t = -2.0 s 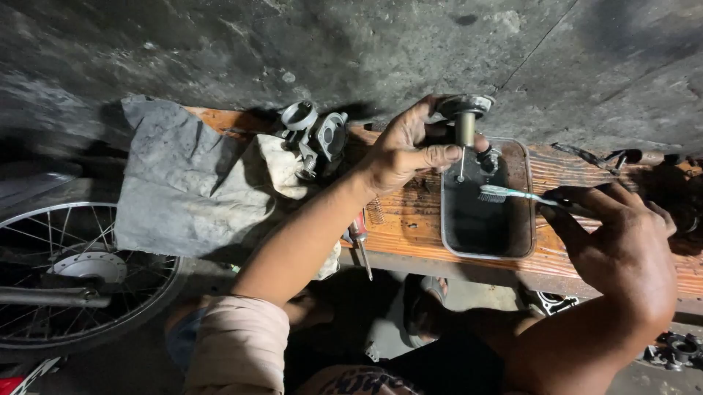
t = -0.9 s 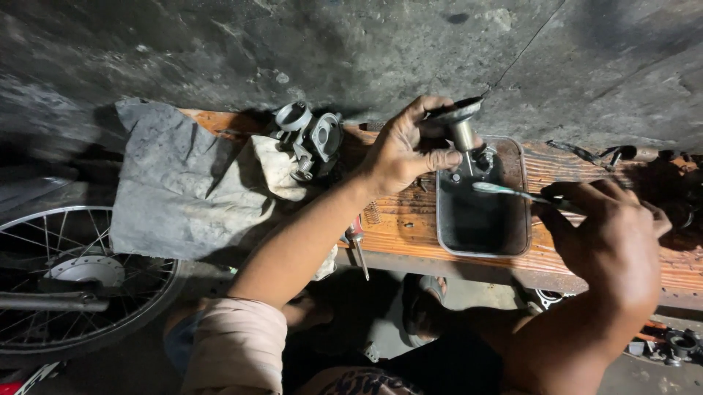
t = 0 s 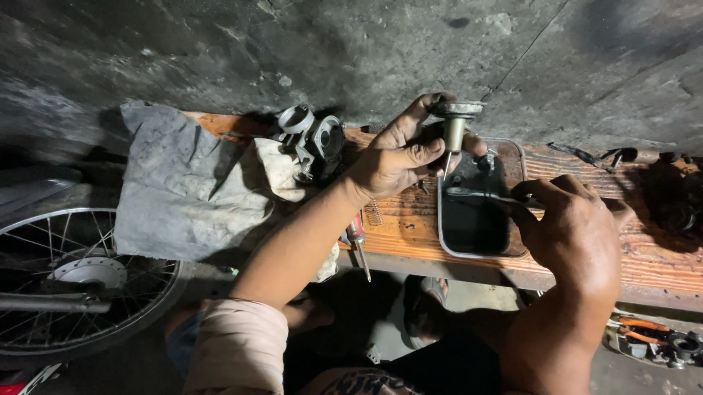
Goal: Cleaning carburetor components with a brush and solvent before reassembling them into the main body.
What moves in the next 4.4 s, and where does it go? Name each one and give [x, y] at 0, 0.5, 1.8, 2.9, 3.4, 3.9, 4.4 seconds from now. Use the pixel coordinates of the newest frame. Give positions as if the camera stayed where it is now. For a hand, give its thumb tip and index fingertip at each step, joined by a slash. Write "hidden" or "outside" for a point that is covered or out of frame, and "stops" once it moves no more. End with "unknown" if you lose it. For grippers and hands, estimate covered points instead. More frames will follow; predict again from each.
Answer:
carburetor slide with diaphragm and needle: [455, 124] [462, 132] [477, 156] stops
green and white toothbrush: [501, 199] [538, 196] [539, 186] [524, 194] [522, 195] [517, 186] [517, 186]
left hand: [443, 149]/[452, 102] [455, 162]/[471, 115] [464, 170]/[483, 142] [462, 168]/[481, 135] [461, 168]/[478, 137] [461, 175]/[479, 139] [463, 177]/[476, 152]
right hand: [512, 212]/[517, 196] [553, 212]/[570, 194] [541, 192]/[554, 174] [530, 203]/[533, 182] [525, 203]/[531, 182] [531, 194]/[527, 174] [517, 196]/[525, 171]

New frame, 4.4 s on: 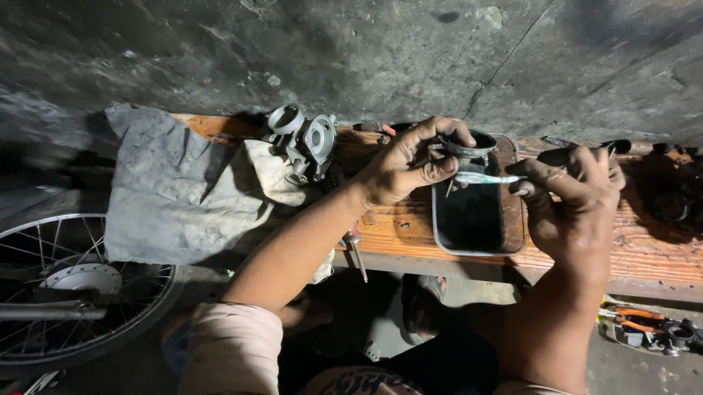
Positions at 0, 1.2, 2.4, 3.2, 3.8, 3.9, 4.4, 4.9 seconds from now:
carburetor slide with diaphragm and needle: [467, 151] [471, 157] [473, 155] [468, 145] [464, 142] [456, 136] [336, 137] [238, 176]
green and white toothbrush: [512, 179] [517, 181] [519, 188] [499, 196] [490, 208] stops
left hand: [456, 172]/[468, 146] [456, 173]/[468, 145] [457, 172]/[472, 143] [452, 159]/[462, 130] [451, 161]/[453, 138] [445, 159]/[445, 134] [337, 164]/[317, 138] [253, 192]/[234, 167]
right hand: [512, 189]/[519, 164] [520, 186]/[526, 167] [519, 192]/[527, 175] [512, 208]/[524, 184] [501, 209]/[519, 167] [495, 204]/[512, 168] [376, 224]/[375, 191] [343, 251]/[322, 200]

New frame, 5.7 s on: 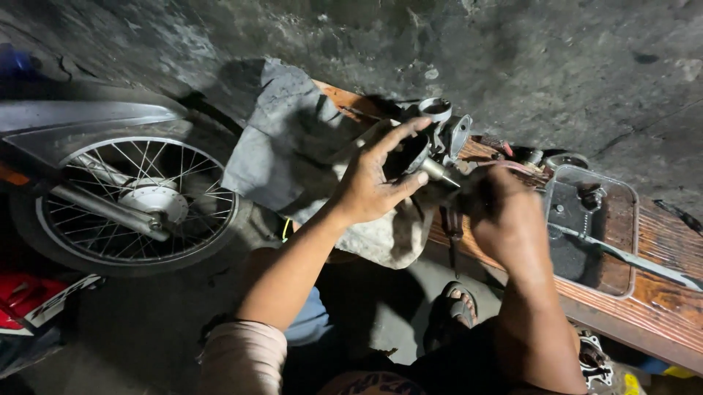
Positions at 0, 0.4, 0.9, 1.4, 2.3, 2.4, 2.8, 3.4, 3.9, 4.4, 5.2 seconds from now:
carburetor slide with diaphragm and needle: [418, 160] [436, 171] [439, 173] [447, 167] [448, 166] [448, 168] [458, 174] [442, 164] [449, 174] [453, 185] [433, 156]
stained grey and cream rag: [324, 170] [341, 173] stops
left hand: [431, 178]/[433, 125] [445, 191]/[449, 154] [455, 199]/[444, 149] [445, 184]/[433, 163] [446, 182]/[439, 172] [446, 187]/[437, 182] [450, 195]/[445, 185] [437, 186]/[433, 180] [444, 190]/[441, 183] [439, 206]/[447, 195] [435, 168]/[433, 171]
right hand: [469, 208]/[473, 187] [502, 177]/[513, 172] [468, 188]/[479, 172] [467, 182]/[473, 162] [470, 186]/[461, 180] [466, 193]/[462, 182] [469, 183]/[474, 177] [476, 179]/[484, 175] [473, 185]/[476, 181] [470, 176]/[473, 172] [454, 186]/[455, 179]

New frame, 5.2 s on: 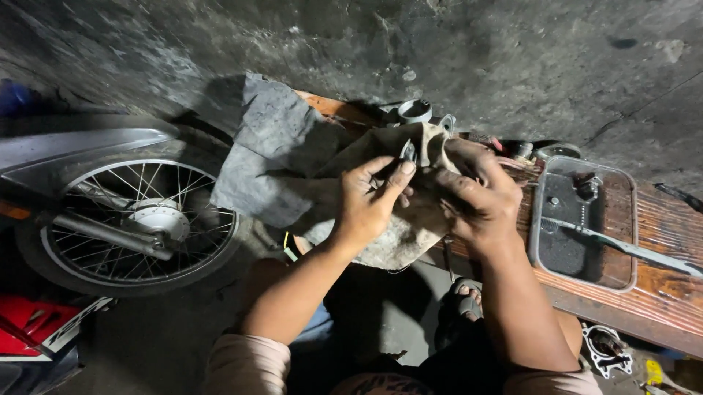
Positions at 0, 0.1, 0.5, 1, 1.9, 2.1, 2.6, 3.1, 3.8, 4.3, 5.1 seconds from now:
carburetor slide with diaphragm and needle: [409, 156] [407, 155] [414, 165] [429, 169] [421, 156] [425, 160] [411, 154] [430, 161] [414, 159] [413, 172] [425, 177]
left hand: [412, 167]/[412, 171] [409, 166]/[408, 170] [416, 175]/[411, 176] [427, 188]/[424, 173] [414, 172]/[412, 171] [417, 176]/[411, 163] [402, 174]/[399, 155] [422, 184]/[423, 159] [421, 173]/[392, 137] [412, 195]/[381, 163] [408, 189]/[415, 160]
right hand: [430, 184]/[430, 177] [434, 182]/[431, 179] [439, 182]/[445, 179] [445, 172]/[454, 167] [456, 166]/[460, 162] [454, 167]/[458, 172] [468, 162]/[464, 169] [430, 179]/[438, 167] [454, 163]/[471, 140] [446, 164]/[465, 155] [445, 173]/[462, 165]

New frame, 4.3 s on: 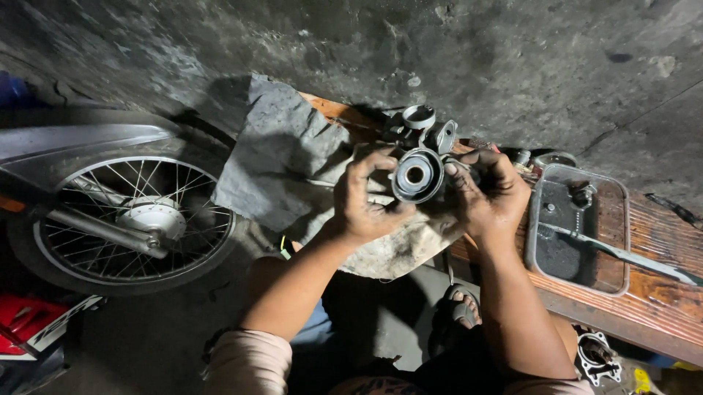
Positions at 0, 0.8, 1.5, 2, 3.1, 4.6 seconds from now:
carburetor slide with diaphragm and needle: [416, 176] [429, 180] [428, 187] [430, 188] [419, 174] [375, 125]
stained grey and cream rag: [323, 184] [324, 183] [324, 183] [324, 183] [324, 183] [307, 184]
left hand: [416, 197]/[387, 165] [411, 191]/[419, 163] [421, 200]/[425, 171] [419, 196]/[422, 172] [407, 177]/[409, 156] [371, 140]/[351, 112]
right hand: [448, 169]/[466, 161] [448, 176]/[464, 169] [440, 189]/[434, 180] [443, 173]/[441, 176] [430, 202]/[428, 184] [400, 212]/[406, 204]

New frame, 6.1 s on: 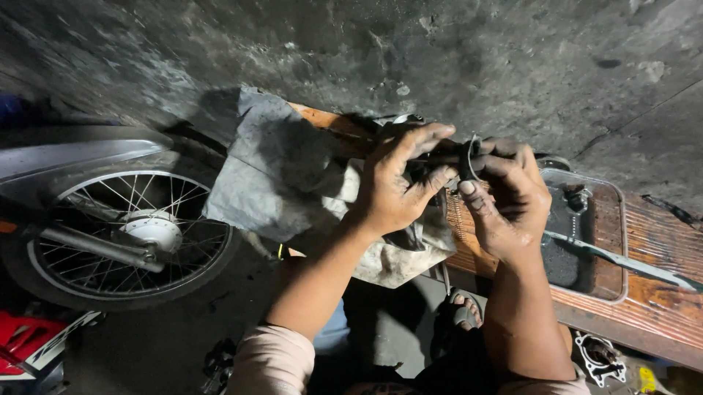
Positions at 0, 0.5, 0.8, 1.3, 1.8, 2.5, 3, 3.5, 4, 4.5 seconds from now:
carburetor slide with diaphragm and needle: [464, 160] [523, 140] [529, 141] [547, 142] [507, 140] [469, 135] [452, 140] [444, 146] [449, 143] [443, 147]
metal carburetor body: [402, 128] [421, 143] [419, 148] [422, 147] [428, 157] [424, 158] [424, 160] stops
left hand: [453, 167]/[448, 128] [451, 171]/[440, 108] [457, 179]/[432, 117] [438, 166]/[419, 108] [435, 181]/[424, 129] [440, 182]/[419, 124] [441, 186]/[422, 128] [436, 185]/[419, 126] [433, 181]/[428, 131] [418, 172]/[420, 127]
right hand: [464, 180]/[473, 165] [522, 161]/[534, 144] [528, 160]/[539, 143] [551, 167]/[559, 146] [515, 157]/[521, 143] [461, 155]/[477, 139] [449, 161]/[460, 144] [446, 166]/[449, 148] [453, 164]/[455, 147] [452, 162]/[445, 153]

